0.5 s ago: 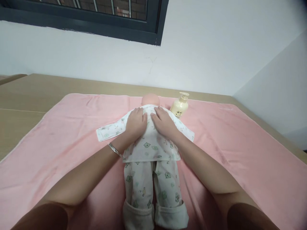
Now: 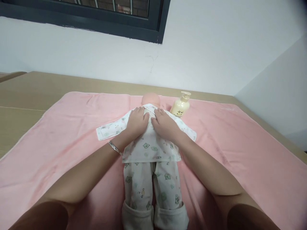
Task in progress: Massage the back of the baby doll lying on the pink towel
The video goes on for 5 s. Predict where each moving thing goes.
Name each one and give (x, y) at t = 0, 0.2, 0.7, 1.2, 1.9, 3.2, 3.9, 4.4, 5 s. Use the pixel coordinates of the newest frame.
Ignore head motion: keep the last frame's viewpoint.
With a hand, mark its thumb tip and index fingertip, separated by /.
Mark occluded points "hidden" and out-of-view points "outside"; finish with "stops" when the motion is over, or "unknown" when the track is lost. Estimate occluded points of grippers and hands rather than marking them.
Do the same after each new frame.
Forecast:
left hand: (146, 113)/(147, 111) (150, 118)/(147, 110) (148, 114)/(145, 110) (148, 115)/(148, 115) (149, 115)/(149, 114) (147, 116)/(146, 110) (147, 116)/(148, 115) (148, 118)/(149, 118) (146, 114)/(147, 115)

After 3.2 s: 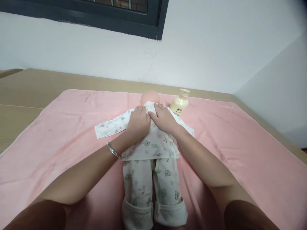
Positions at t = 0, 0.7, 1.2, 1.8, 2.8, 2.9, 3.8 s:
left hand: (146, 114)/(145, 108) (146, 114)/(147, 113) (147, 116)/(149, 116) (145, 111)/(146, 113) (145, 113)/(147, 108) (146, 114)/(148, 108) (141, 99)/(145, 99)
right hand: (150, 112)/(154, 104) (150, 117)/(154, 108) (152, 112)/(154, 108) (150, 114)/(153, 105) (152, 111)/(151, 106) (152, 110)/(152, 105) (144, 120)/(143, 110)

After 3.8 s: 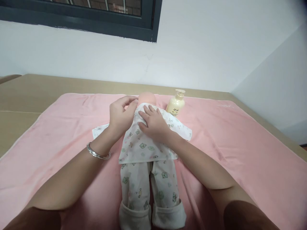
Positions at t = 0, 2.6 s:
left hand: (135, 100)/(140, 101) (167, 80)/(173, 87)
right hand: (140, 121)/(139, 111) (164, 89)/(168, 87)

